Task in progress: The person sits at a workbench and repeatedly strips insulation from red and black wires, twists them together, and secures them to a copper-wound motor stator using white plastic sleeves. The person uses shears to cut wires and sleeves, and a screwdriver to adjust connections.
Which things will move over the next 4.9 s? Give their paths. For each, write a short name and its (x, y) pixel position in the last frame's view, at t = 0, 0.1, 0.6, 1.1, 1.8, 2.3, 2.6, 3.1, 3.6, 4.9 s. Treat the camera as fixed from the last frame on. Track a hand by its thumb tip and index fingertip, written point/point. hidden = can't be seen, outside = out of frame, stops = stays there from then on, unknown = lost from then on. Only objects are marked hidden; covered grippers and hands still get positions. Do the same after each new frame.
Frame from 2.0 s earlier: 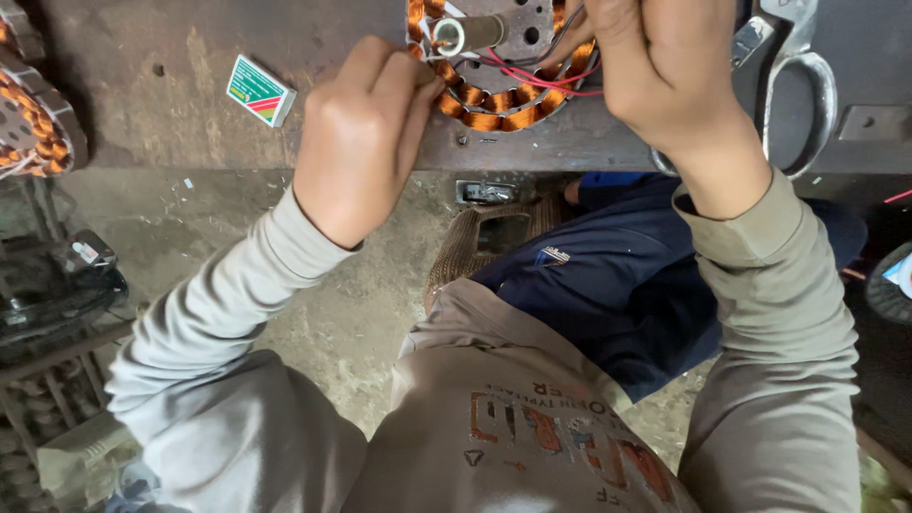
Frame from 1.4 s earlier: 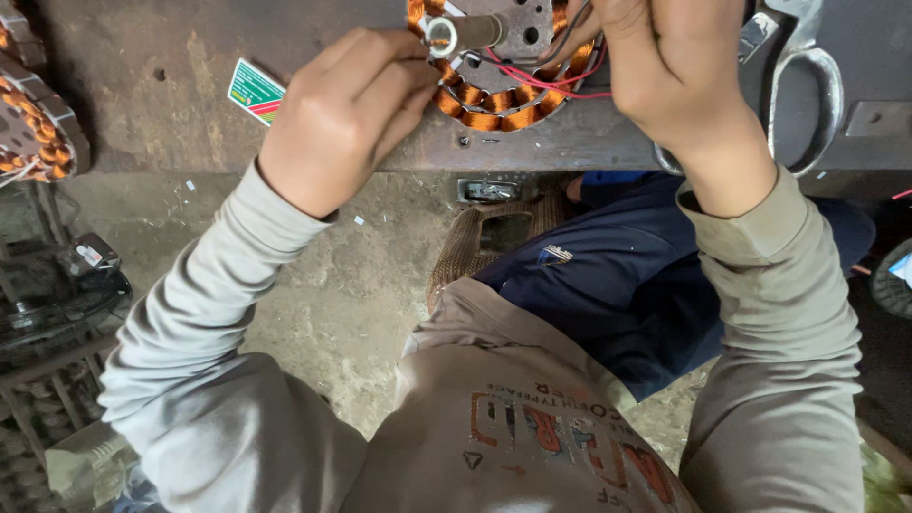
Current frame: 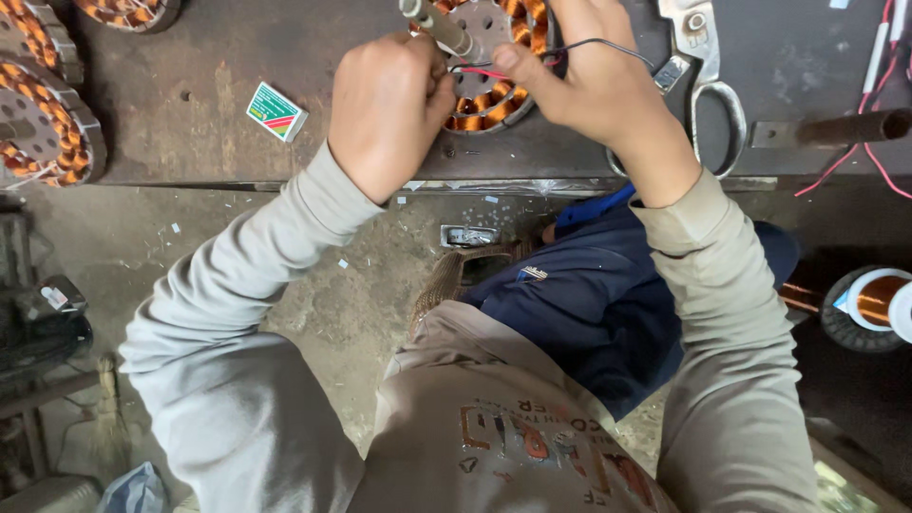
copper-wound motor stator: (480, 57) (482, 57) (486, 67) (484, 65) (457, 53) (450, 45) (451, 41) (444, 41) (454, 44) (466, 24)
red and black lead wires: (549, 57) (551, 57) (553, 77) (524, 66) (505, 42) (471, 47) (454, 47) (480, 34) (458, 28) (506, 16)
left hand: (450, 84)/(432, 79) (453, 82)/(435, 75) (430, 74)/(426, 49) (442, 107)/(445, 74) (427, 80)/(413, 46) (426, 58)/(418, 45) (429, 67)/(420, 42) (437, 73)/(429, 50) (445, 84)/(434, 61) (444, 58)/(430, 35)
right hand: (513, 58)/outside (510, 64)/outside (516, 73)/outside (514, 54)/outside (493, 29)/(524, 6) (490, 80)/(484, 21) (456, 43)/(492, 28) (420, 85)/(430, 7) (489, 60)/(447, 8) (520, 7)/outside

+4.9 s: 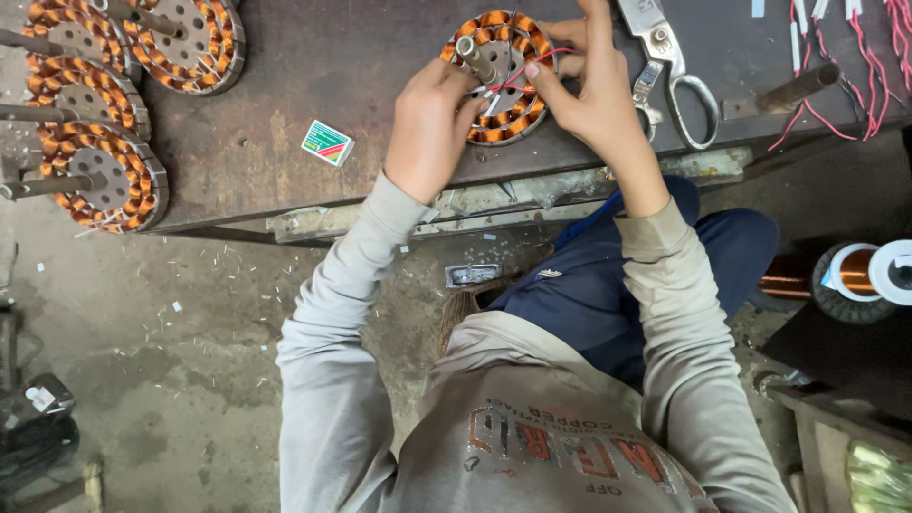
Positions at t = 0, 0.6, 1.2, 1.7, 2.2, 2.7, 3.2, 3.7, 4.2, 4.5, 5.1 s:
copper-wound motor stator: (497, 78) (497, 84) (496, 80) (493, 81) (487, 81) (488, 79) (493, 78) (466, 83) (461, 76) (476, 79) (477, 82)
red and black lead wires: (527, 71) (534, 71) (528, 76) (525, 76) (522, 79) (521, 80) (514, 75) (487, 86) (466, 77) (512, 54) outside
left hand: (482, 102)/(473, 85) (483, 101)/(470, 84) (465, 90)/(458, 79) (467, 86)/(463, 79) (484, 114)/(476, 115) (479, 104)/(467, 103) (480, 96)/(458, 77) (464, 106)/(447, 92) (463, 103)/(462, 81) (492, 95)/(488, 76) (508, 2)/outside
right hand: (533, 68)/outside (533, 76)/(563, 7) (528, 77)/(565, 13) (526, 75)/(565, 15) (529, 76)/(567, 12) (526, 82)/(558, 29) (527, 85)/(548, 40) (498, 105)/(492, 72) (473, 89)/(497, 85) (546, 54)/(563, 45) (639, 146)/(651, 114)

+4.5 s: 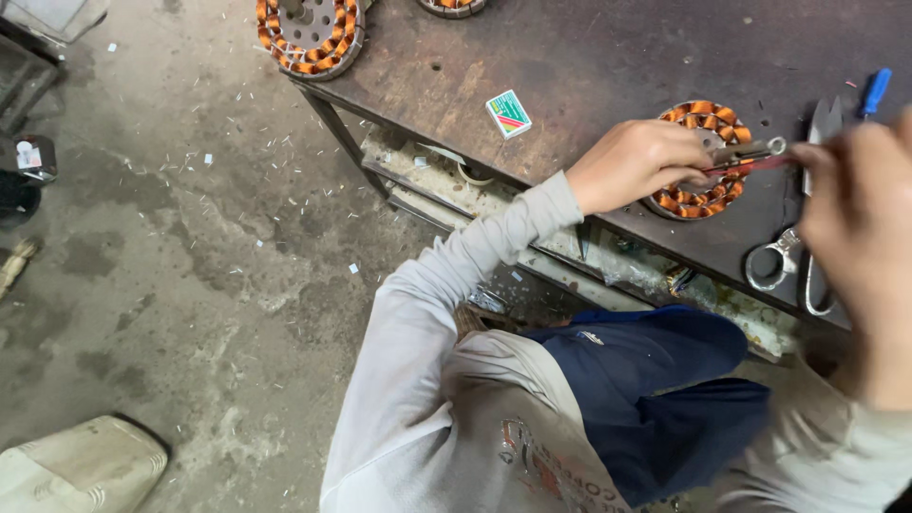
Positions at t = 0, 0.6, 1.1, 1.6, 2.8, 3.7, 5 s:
large metal shears: (809, 214) (809, 214) (795, 245) (788, 266) (827, 233) (840, 164) (846, 189)
red and black lead wires: (755, 162) (817, 110) (799, 93) (808, 75) (793, 100) (792, 78) (780, 106)
left hand: (701, 180)/(707, 164) (798, 127)/(808, 109) (808, 115)/(826, 102) (811, 72)/(838, 55) (821, 82)/(854, 64) (821, 69)/(836, 56) (834, 82)/(854, 40)
right hand: (797, 180)/(815, 184) (764, 295)/(795, 278) (731, 311)/(768, 315) (718, 307)/(738, 324) (731, 287)/(804, 275) (785, 220)/(836, 215) (776, 213)/(821, 221)

